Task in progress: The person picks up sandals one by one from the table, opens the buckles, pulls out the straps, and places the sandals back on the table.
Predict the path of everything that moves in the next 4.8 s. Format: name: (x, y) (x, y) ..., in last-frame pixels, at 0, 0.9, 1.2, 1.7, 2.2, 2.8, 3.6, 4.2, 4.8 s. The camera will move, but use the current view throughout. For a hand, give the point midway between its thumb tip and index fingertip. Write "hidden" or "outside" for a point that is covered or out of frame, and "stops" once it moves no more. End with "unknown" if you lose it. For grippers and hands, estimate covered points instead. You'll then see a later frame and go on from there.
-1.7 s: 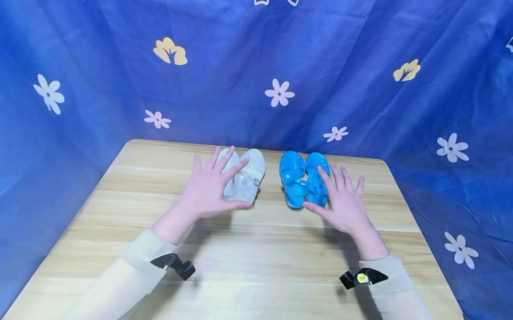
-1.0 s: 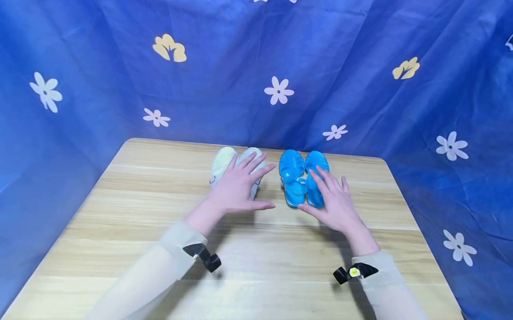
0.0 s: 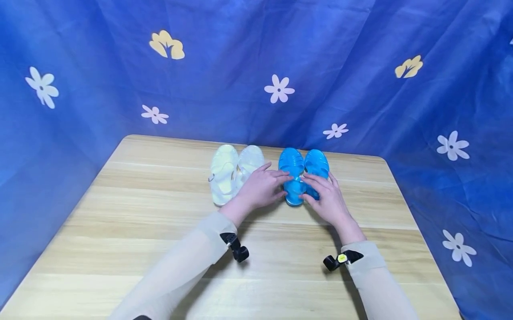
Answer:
blue jelly sandal: (292, 176) (290, 179) (289, 182) (288, 188) (286, 192) (284, 198) (281, 207) (281, 213) (280, 218)
left hand: (277, 187) (268, 191) (267, 194) (266, 200) (262, 204) (259, 212) (255, 224) (254, 231) (253, 237)
right hand: (287, 188) (287, 194) (286, 196) (285, 203) (283, 210) (281, 216) (278, 228) (277, 235) (277, 241)

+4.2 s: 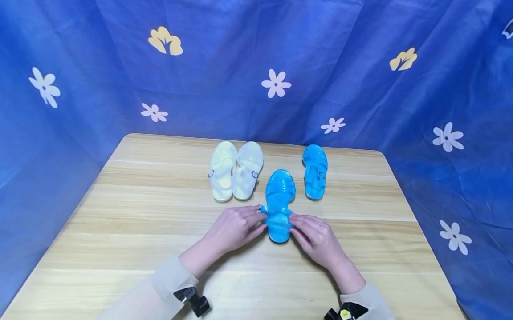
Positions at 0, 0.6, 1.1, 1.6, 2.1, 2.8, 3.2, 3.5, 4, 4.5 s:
right hand: (276, 227) (276, 233) (275, 236) (269, 231) (249, 219) (258, 222) stops

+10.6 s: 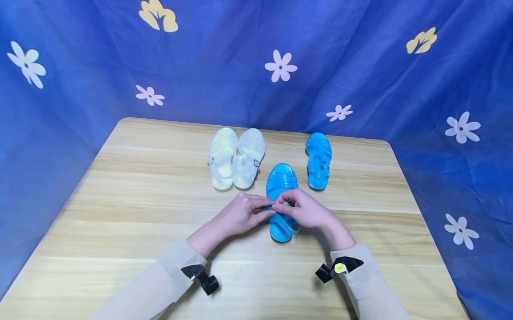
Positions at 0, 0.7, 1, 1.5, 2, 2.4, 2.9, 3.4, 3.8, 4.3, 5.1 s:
blue jelly sandal: (281, 201) (281, 201) (281, 201) (281, 201) (281, 201) (282, 202) (283, 202) (282, 202) (282, 197) (284, 190) (285, 175)
left hand: (263, 210) (257, 210) (257, 209) (257, 210) (255, 213) (255, 217) (259, 220) (259, 219) (261, 214) (261, 204) (264, 184)
right hand: (262, 209) (276, 203) (274, 201) (267, 202) (275, 206) (285, 217) (282, 221) (281, 222) (282, 216) (282, 207) (283, 187)

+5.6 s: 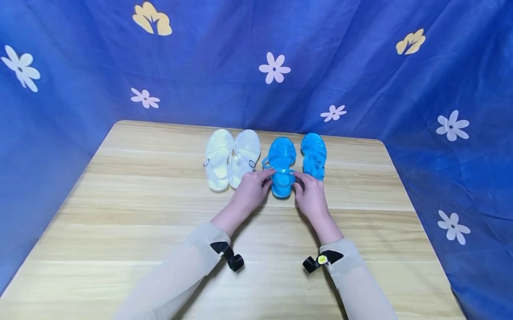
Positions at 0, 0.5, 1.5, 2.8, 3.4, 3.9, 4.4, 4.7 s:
blue jelly sandal: (313, 160) (313, 160) (313, 160) (314, 162) (313, 169) (311, 179) (310, 187) (311, 192)
left hand: (261, 175) (264, 170) (278, 178) (302, 176) (299, 184) (300, 199) (299, 211) (299, 217)
right hand: (281, 177) (283, 174) (301, 183) (309, 171) (307, 180) (308, 192) (307, 201) (307, 207)

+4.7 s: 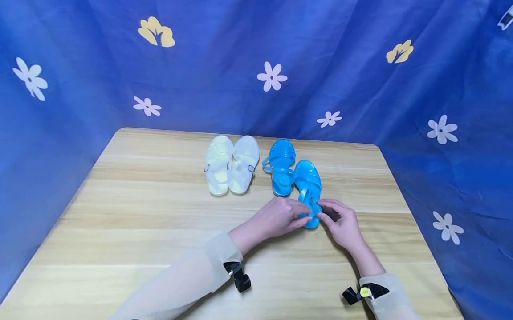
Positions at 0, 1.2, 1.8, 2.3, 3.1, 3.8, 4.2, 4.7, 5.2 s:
blue jelly sandal: (309, 194) (309, 206) stops
left hand: (298, 218) (301, 234) (307, 213) (305, 216) stops
right hand: (305, 209) (307, 223) (308, 225) (309, 227) (307, 224) (308, 223) (307, 219) stops

